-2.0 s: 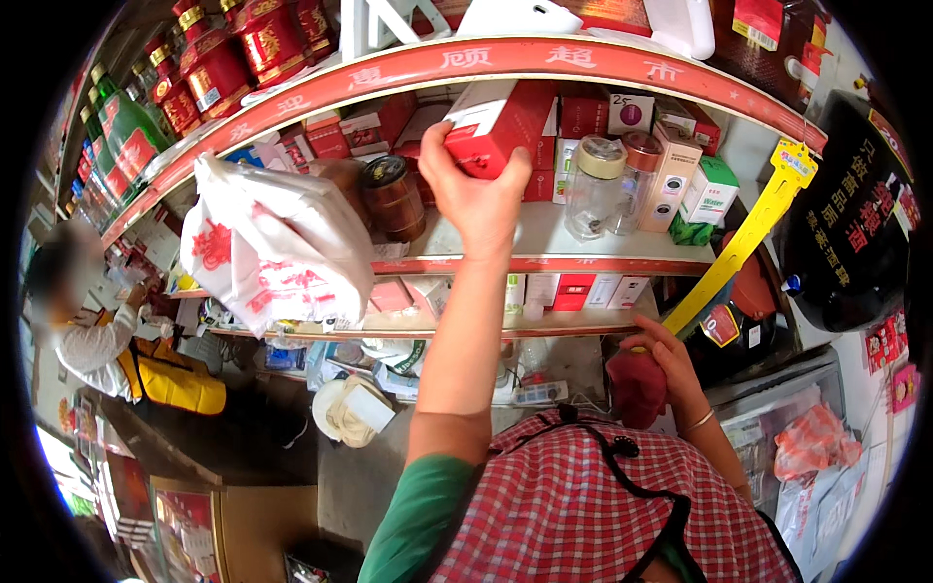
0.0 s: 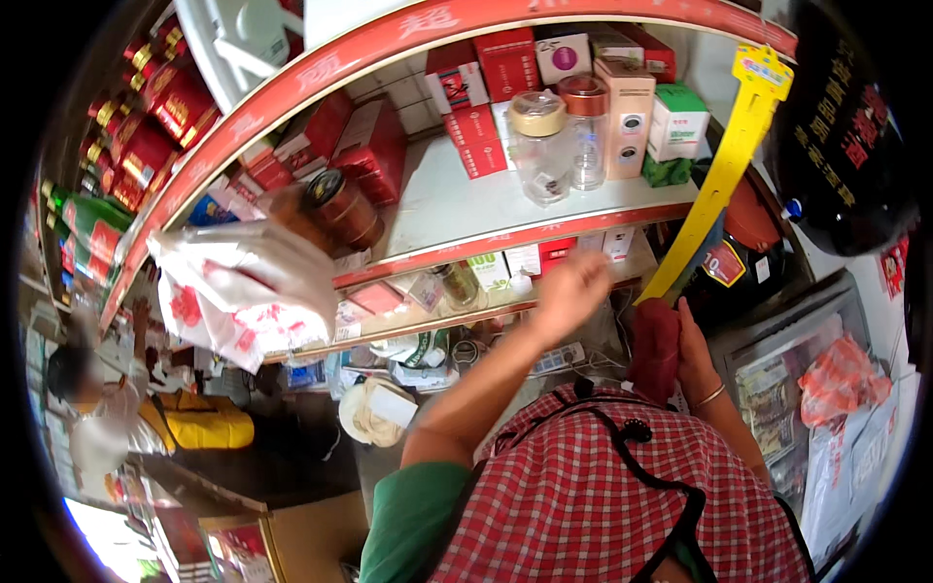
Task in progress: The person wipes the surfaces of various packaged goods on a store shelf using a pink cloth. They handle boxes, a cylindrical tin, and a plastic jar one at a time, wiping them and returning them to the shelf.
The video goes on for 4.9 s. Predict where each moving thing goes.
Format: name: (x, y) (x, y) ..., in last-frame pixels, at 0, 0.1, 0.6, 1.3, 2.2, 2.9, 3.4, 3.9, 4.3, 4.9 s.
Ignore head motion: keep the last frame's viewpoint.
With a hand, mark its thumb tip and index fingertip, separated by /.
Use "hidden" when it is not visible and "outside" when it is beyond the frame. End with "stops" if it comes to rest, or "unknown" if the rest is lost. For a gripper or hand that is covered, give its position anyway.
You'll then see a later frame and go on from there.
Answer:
pink cloth: (655, 350) (630, 337) (600, 344) (617, 346) (605, 346) (604, 334) (549, 224) (574, 262) (570, 253) (568, 267)
barrel-shaped tin with black lid: (344, 210) (344, 210) (344, 210) (344, 197) (439, 178) (432, 194) (497, 251) (522, 279) (522, 261) (511, 266)
left hand: (611, 277)/(607, 264) (630, 324)/(622, 305) (596, 312)/(595, 312) (379, 200)/(318, 213) (466, 203)/(403, 164) (415, 207)/(415, 173) (488, 269)/(489, 216) (501, 291)/(510, 238) (527, 277)/(488, 232) (515, 283)/(481, 233)
right hand: (670, 303)/(650, 302) (642, 307)/(624, 299) (615, 313)/(590, 300) (634, 324)/(614, 305) (618, 326)/(604, 305) (609, 312)/(603, 287) (537, 263)/(552, 187) (552, 213)/(532, 199) (563, 221)/(563, 194) (565, 224)/(548, 207)

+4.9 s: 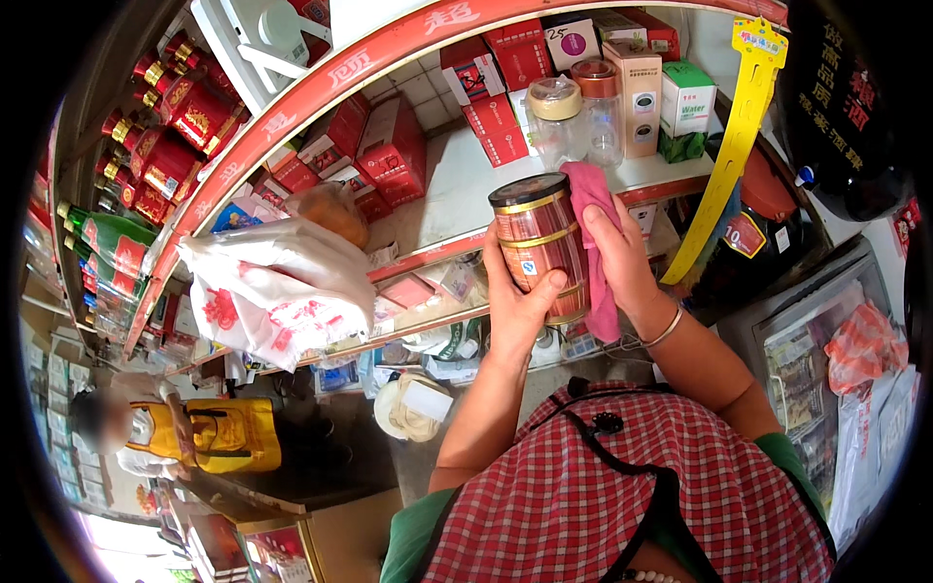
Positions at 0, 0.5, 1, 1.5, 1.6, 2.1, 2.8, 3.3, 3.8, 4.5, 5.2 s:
pink cloth: (595, 245) (616, 262) (607, 250) (615, 257) (613, 258) (577, 249) (590, 249) (604, 276) (618, 253) (610, 284) (623, 243)
barrel-shaped tin with black lid: (541, 248) (564, 241) (552, 242) (559, 250) (558, 250) (540, 237) (540, 241) (543, 232) (555, 241) (552, 252) (571, 285)
left hand: (547, 264)/(508, 219) (547, 261)/(508, 212) (558, 262)/(519, 217) (554, 272)/(531, 218) (560, 280)/(532, 220) (559, 276)/(501, 213) (551, 269)/(511, 216) (531, 254)/(491, 213) (560, 274)/(523, 217) (561, 299)/(522, 218) (578, 341)/(530, 246)
right hand: (589, 204)/(570, 189) (612, 200)/(583, 192) (608, 210)/(589, 189) (607, 204)/(583, 192) (608, 202)/(588, 187) (575, 282)/(580, 216) (585, 231)/(580, 180) (603, 240)/(585, 213) (608, 208)/(588, 187) (610, 237)/(595, 210) (595, 239)/(581, 192)

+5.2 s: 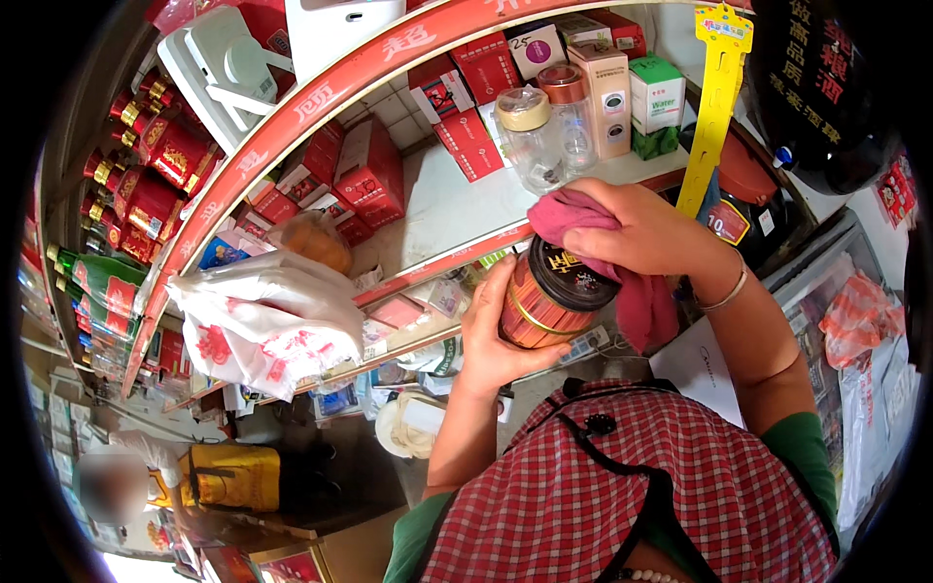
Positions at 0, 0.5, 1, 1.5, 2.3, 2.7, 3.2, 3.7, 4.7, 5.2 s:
pink cloth: (601, 248) (591, 222) (562, 276) (573, 260) (565, 203) (546, 259) (554, 227) (539, 217) (519, 237) (566, 251)
barrel-shaped tin with black lid: (554, 294) (547, 298) (541, 302) (546, 304) (515, 308) (522, 305) (508, 301) (514, 290) (498, 257) (516, 294)
left hand: (566, 349)/(509, 259) (558, 362)/(504, 273) (558, 360)/(508, 271) (558, 362)/(504, 272) (545, 369)/(465, 283) (550, 364)/(475, 278) (531, 344)/(471, 262) (506, 321)/(485, 251) (537, 286)/(457, 239) (485, 325)/(505, 253)
right hand: (572, 247)/(555, 202) (586, 234)/(569, 202) (586, 284)/(578, 279) (560, 262)/(553, 259) (592, 224)/(581, 214) (551, 273)/(537, 258) (527, 216)/(514, 196) (535, 232)/(517, 184) (528, 271)/(496, 243) (563, 243)/(543, 198)

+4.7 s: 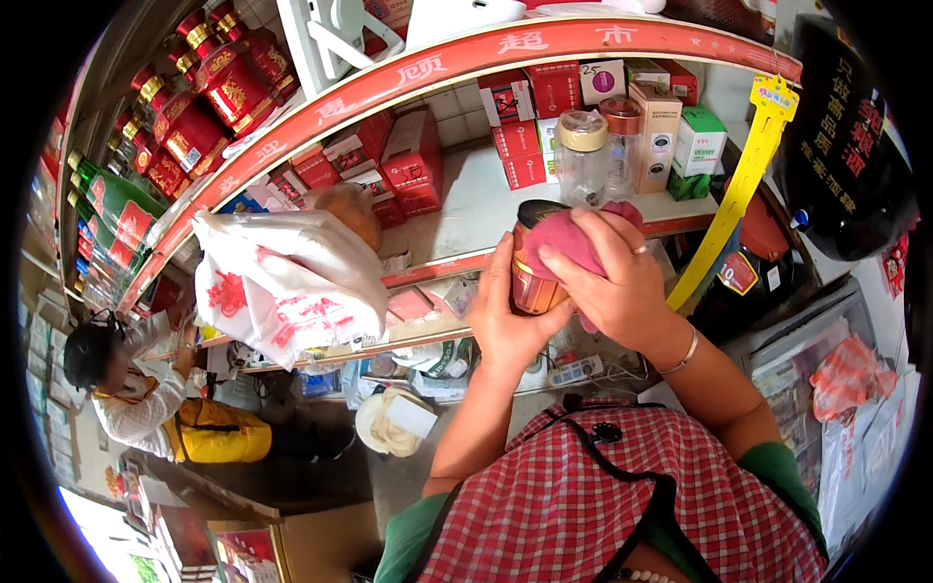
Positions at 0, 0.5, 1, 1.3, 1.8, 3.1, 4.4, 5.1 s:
pink cloth: (571, 245) (609, 267) (606, 256) (605, 278) (607, 311) (758, 463) (700, 377) (674, 371)
barrel-shaped tin with black lid: (541, 262) (555, 298) (580, 346) (549, 302) (548, 259) (815, 331) (641, 285) (494, 173)
left hand: (571, 296)/(507, 237) (526, 321)/(545, 260) (517, 342)/(594, 316) (491, 302)/(546, 272) (497, 257)/(536, 237) (807, 364)/(814, 311) (661, 325)/(608, 263) (522, 193)/(466, 166)
right hand: (572, 279)/(552, 245) (608, 259)/(596, 215) (609, 237)/(576, 234) (600, 242)/(578, 218) (604, 334)/(597, 297) (771, 456)/(780, 441) (714, 364)/(709, 342) (683, 355)/(680, 332)

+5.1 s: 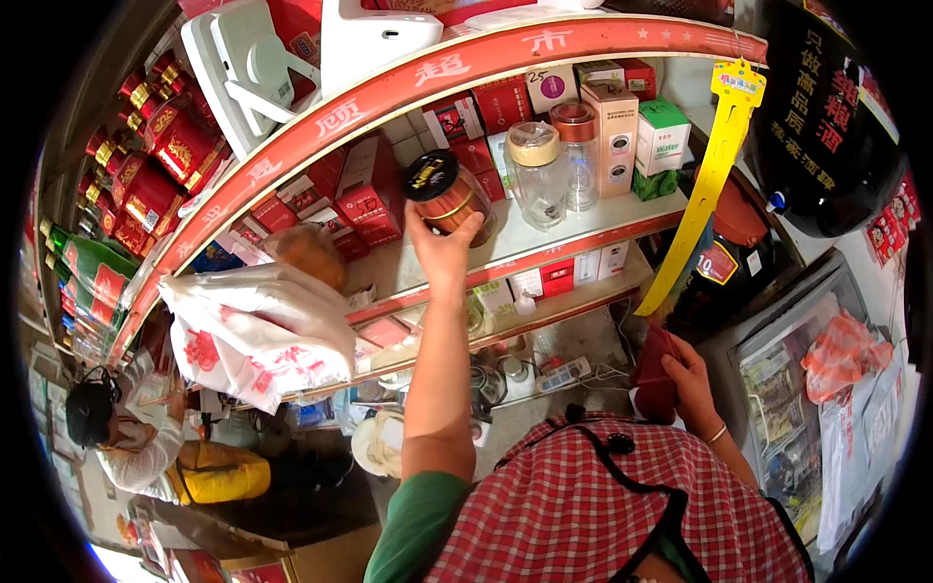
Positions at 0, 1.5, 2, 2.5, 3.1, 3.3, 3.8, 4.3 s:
red and white carton: (366, 178) (378, 177) (382, 170) (373, 175) (413, 309) (473, 354) (556, 360) (694, 365)
pink cloth: (656, 376) (645, 367) (640, 360) (639, 351) (611, 346) (570, 331) (632, 362) (712, 451)
barrel-shaped tin with black lid: (448, 197) (485, 190) stops
left hand: (479, 214)/(420, 192) (408, 194)/(364, 189) (408, 182)/(352, 193) (393, 185)/(341, 195) (433, 361)/(359, 350) (482, 428)/(402, 394) (508, 399)/(504, 370) (663, 376)/(663, 328)
right hand: (663, 359)/(659, 335) (662, 358)/(656, 334) (658, 343)/(654, 324) (654, 341)/(647, 319) (618, 312)/(599, 300) (589, 277)/(557, 280) (640, 347)/(622, 317) (728, 437)/(732, 424)

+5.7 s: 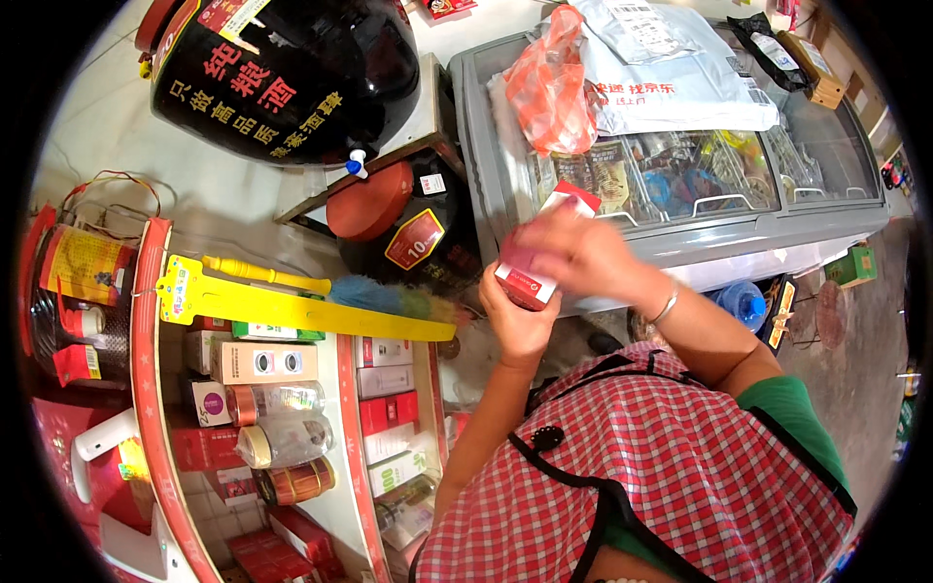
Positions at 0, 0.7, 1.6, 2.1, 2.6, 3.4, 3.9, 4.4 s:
red and white carton: (548, 245) (552, 231) (527, 252) (519, 251) (510, 249) (527, 236) (524, 234) (514, 231)
pink cloth: (528, 248) (507, 274) (547, 186) (533, 175) (532, 245) (522, 231) (526, 190) (516, 253)
left hand: (554, 291)/(496, 262) (559, 283)/(503, 245) (488, 254)/(504, 252) (472, 279)/(492, 272) (469, 274)/(491, 264) (481, 276)/(516, 264) (486, 276)/(524, 266) (472, 284)/(504, 268)
right hand: (544, 248)/(537, 227) (521, 290)/(511, 272) (546, 209)/(541, 188) (532, 184)/(534, 171) (511, 243)/(509, 228) (518, 250)/(513, 232) (527, 212)/(524, 196) (522, 285)/(511, 260)

